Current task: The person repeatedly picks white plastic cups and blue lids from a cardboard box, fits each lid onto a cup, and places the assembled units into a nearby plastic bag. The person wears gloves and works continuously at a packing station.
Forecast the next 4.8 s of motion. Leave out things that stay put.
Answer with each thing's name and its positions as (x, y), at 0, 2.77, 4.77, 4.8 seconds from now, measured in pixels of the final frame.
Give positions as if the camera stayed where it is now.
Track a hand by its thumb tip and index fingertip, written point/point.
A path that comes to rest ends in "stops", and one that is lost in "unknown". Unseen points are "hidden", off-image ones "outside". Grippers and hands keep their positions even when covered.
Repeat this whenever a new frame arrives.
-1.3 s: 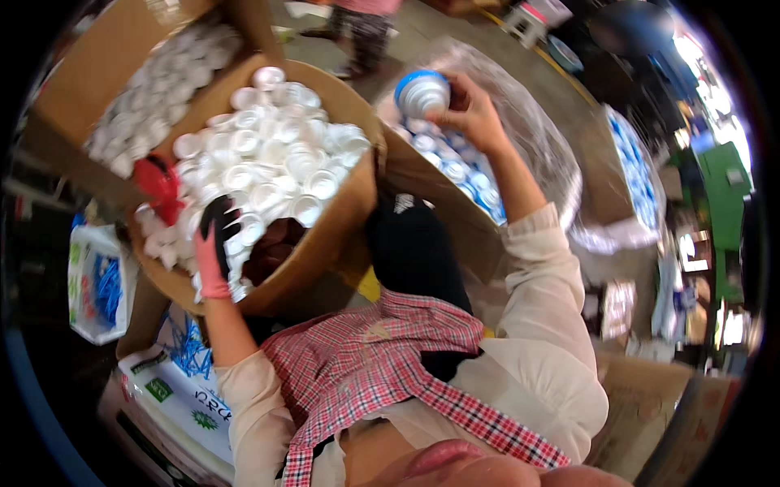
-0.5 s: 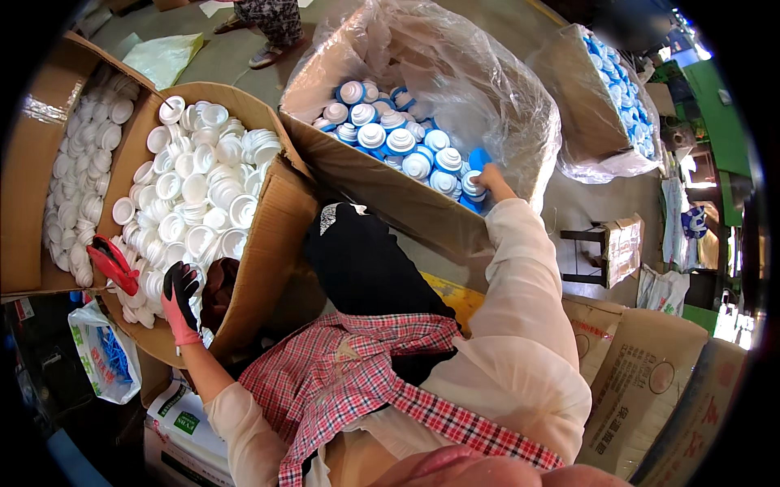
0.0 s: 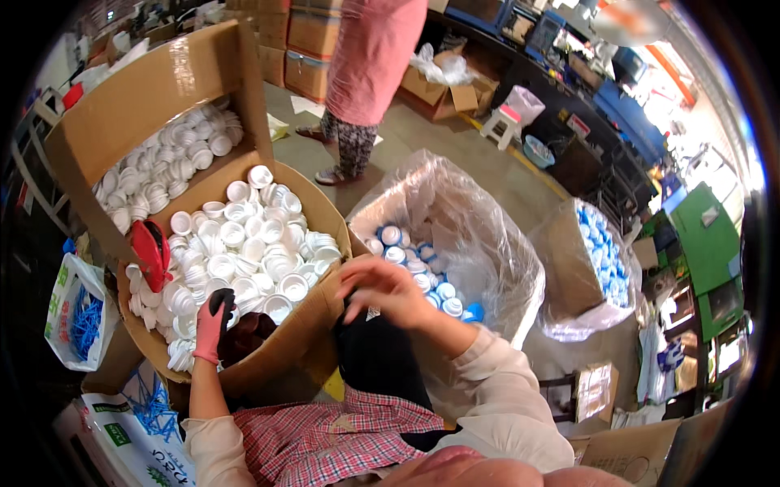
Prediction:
left hand: (227, 298)/(231, 293) (213, 307)/(206, 296) (248, 334)/(247, 320) (248, 334)/(248, 320)

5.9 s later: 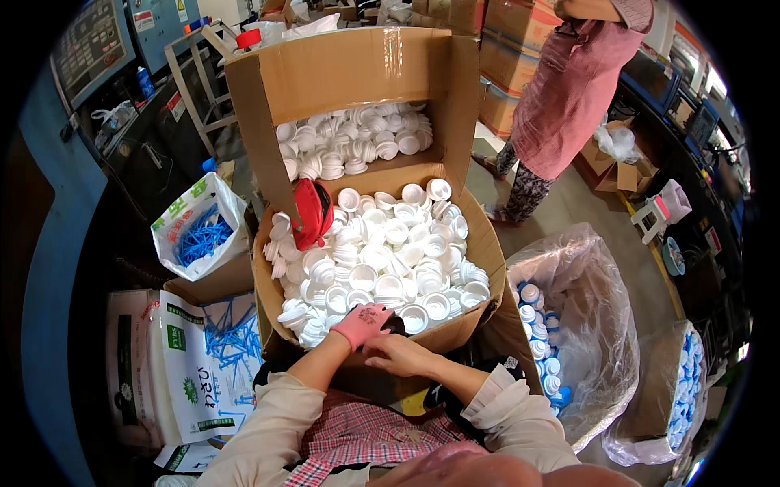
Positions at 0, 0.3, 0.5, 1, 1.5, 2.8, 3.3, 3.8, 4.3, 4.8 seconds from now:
blue plastic lid: hidden hidden hidden hidden hidden (134, 312) (160, 302) (253, 294) (269, 284) (338, 286)
blue plastic lid: hidden hidden hidden hidden hidden (243, 297) (243, 297) (258, 298) (281, 289) (298, 291)
brown cloth: (394, 325) (394, 325) (394, 325) (394, 325) (394, 325) (394, 325) (394, 325) (394, 325) (364, 335) (365, 316)
left hand: (389, 333)/(388, 314) (388, 334)/(387, 316) (389, 333)/(388, 313) (388, 330)/(387, 314) (389, 330)/(387, 313) (140, 316)/(130, 319) (162, 306)/(152, 302) (252, 299)/(246, 300) (267, 289)/(259, 275) (347, 297)/(344, 285)
right hand: (371, 365)/(368, 355) (369, 365)/(366, 355) (369, 364)/(366, 354) (368, 360)/(366, 350) (367, 360)/(364, 352) (350, 356)/(342, 342) (360, 360)/(351, 347) (359, 367)/(349, 351) (363, 328)/(364, 315) (376, 308)/(376, 301)

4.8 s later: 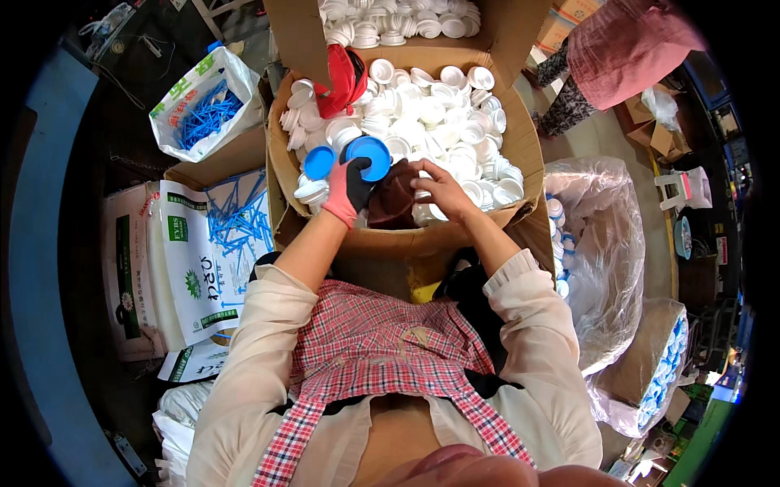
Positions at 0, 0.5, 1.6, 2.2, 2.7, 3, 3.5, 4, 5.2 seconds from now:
blue plastic lid: (367, 158) (396, 146) (383, 182) stops
blue plastic lid: (319, 163) (319, 163) (322, 163) (402, 168) (349, 141) (380, 151) (402, 147) (415, 137) (404, 165)
white plastic cup: hidden hidden hidden hidden hidden (446, 201) (463, 158) (430, 187) (419, 169)
brown cloth: (392, 195) (410, 170) (439, 196) (399, 190) stops
left hand: (374, 172)/(372, 158) (397, 143)/(401, 122) (320, 156)/(306, 147) (372, 136)/(412, 153) (376, 150)/(342, 119) (354, 128)/(394, 126) (377, 129)/(409, 121) (390, 130)/(401, 116) (388, 129)/(431, 136)
right hand: (408, 187)/(407, 179) (412, 177)/(406, 162) (431, 183)/(424, 170) (390, 203)/(381, 186) (440, 181)/(443, 166) (453, 190)/(457, 186) (467, 181)/(468, 139) (437, 210)/(419, 174) (432, 195)/(426, 157)

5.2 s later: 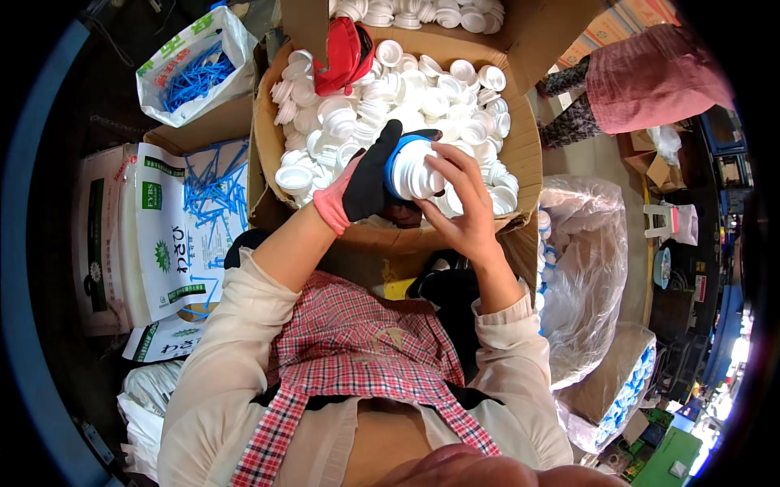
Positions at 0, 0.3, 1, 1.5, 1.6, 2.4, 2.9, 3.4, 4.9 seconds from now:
blue plastic lid: (374, 175) (374, 175) (374, 175) (374, 175) (374, 175) (374, 175) (374, 175) (370, 136) (399, 138)
blue plastic lid: (403, 166) (401, 165) (420, 160) (566, 212) (567, 260) hidden hidden hidden hidden
white plastic cup: (417, 169) (414, 168) (425, 173) (559, 216) (564, 262) hidden hidden hidden hidden
brown cloth: (401, 215) (401, 215) (401, 215) (401, 215) (401, 215) (401, 215) (372, 197) (387, 207) (390, 212)
left hand: (390, 120)/(436, 134) (392, 125)/(432, 136) (420, 186)/(433, 142) (424, 156)/(437, 136) (414, 142)/(424, 130) (369, 109)/(376, 104) (362, 124)/(359, 115) (371, 130)/(371, 120) (370, 114)/(412, 98)
right hand: (427, 200)/(428, 159) (427, 199)/(427, 161) (421, 206)/(442, 147) (552, 236)/(569, 221) (558, 267)/(569, 263) (468, 192)/(469, 178) (388, 181)/(395, 159) (397, 204)/(393, 170) (467, 172)/(478, 131)

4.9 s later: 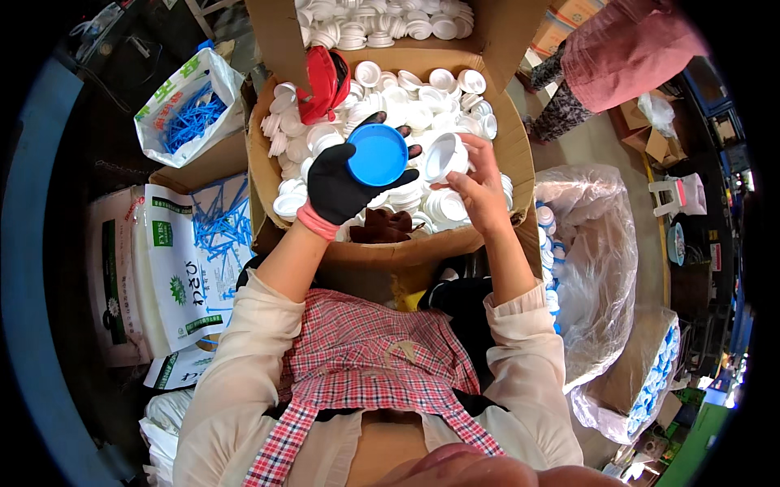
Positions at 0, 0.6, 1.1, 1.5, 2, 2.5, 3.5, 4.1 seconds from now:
blue plastic lid: (377, 155) (385, 163) (387, 157) (398, 160) (563, 200) (519, 226) hidden hidden
white plastic cup: (445, 159) (401, 168) (398, 168) (401, 175) (560, 205) (524, 223) hidden hidden
left hand: (344, 137)/(385, 115) (405, 174)/(399, 131) (407, 183)/(402, 130) (388, 183)/(405, 133) (372, 152)/(393, 129) (389, 149)/(405, 138) (399, 172)/(402, 165) (375, 162)/(371, 151)
right hand: (448, 178)/(455, 136) (401, 198)/(416, 147) (396, 200)/(414, 151) (400, 201)/(414, 154) (555, 215)/(568, 204) (523, 221)/(540, 223) (394, 238)/(391, 223) (394, 236)/(388, 226)

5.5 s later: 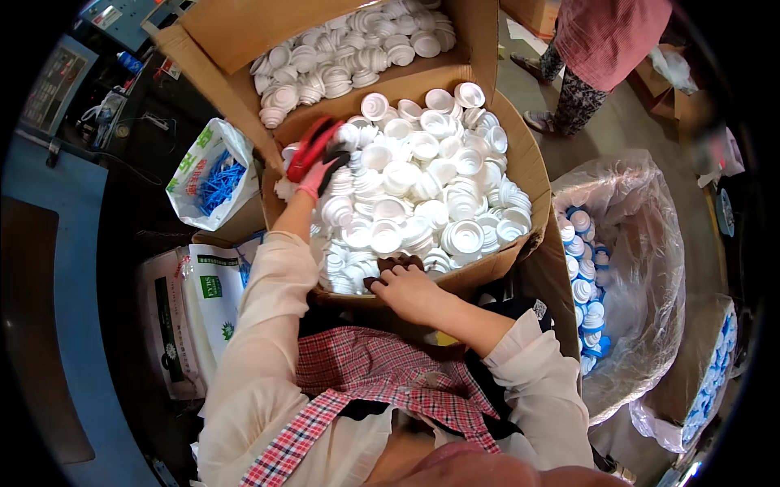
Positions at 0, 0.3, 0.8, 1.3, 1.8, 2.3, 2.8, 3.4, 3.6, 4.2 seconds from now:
red zip pouch: (312, 147) (317, 152) (323, 146) (315, 148) (325, 173) (329, 146) (338, 148) stops
left hand: (341, 159)/(340, 142) (421, 174)/(415, 153) (334, 165)/(309, 148) (310, 168)/(276, 160) (330, 192)/(318, 198) (347, 183)/(323, 163) (463, 176)/(446, 145) (414, 149)/(398, 117) (419, 169)/(421, 142) (364, 209)/(358, 195)
right hand: (389, 300)/(382, 292) (390, 271)/(386, 252) (404, 275)/(404, 259) (412, 283)/(406, 270) (402, 285)/(397, 272) (406, 286)/(402, 272) (391, 306)/(385, 289) (390, 303)/(386, 296) (389, 301)/(383, 292) (395, 299)/(394, 279)

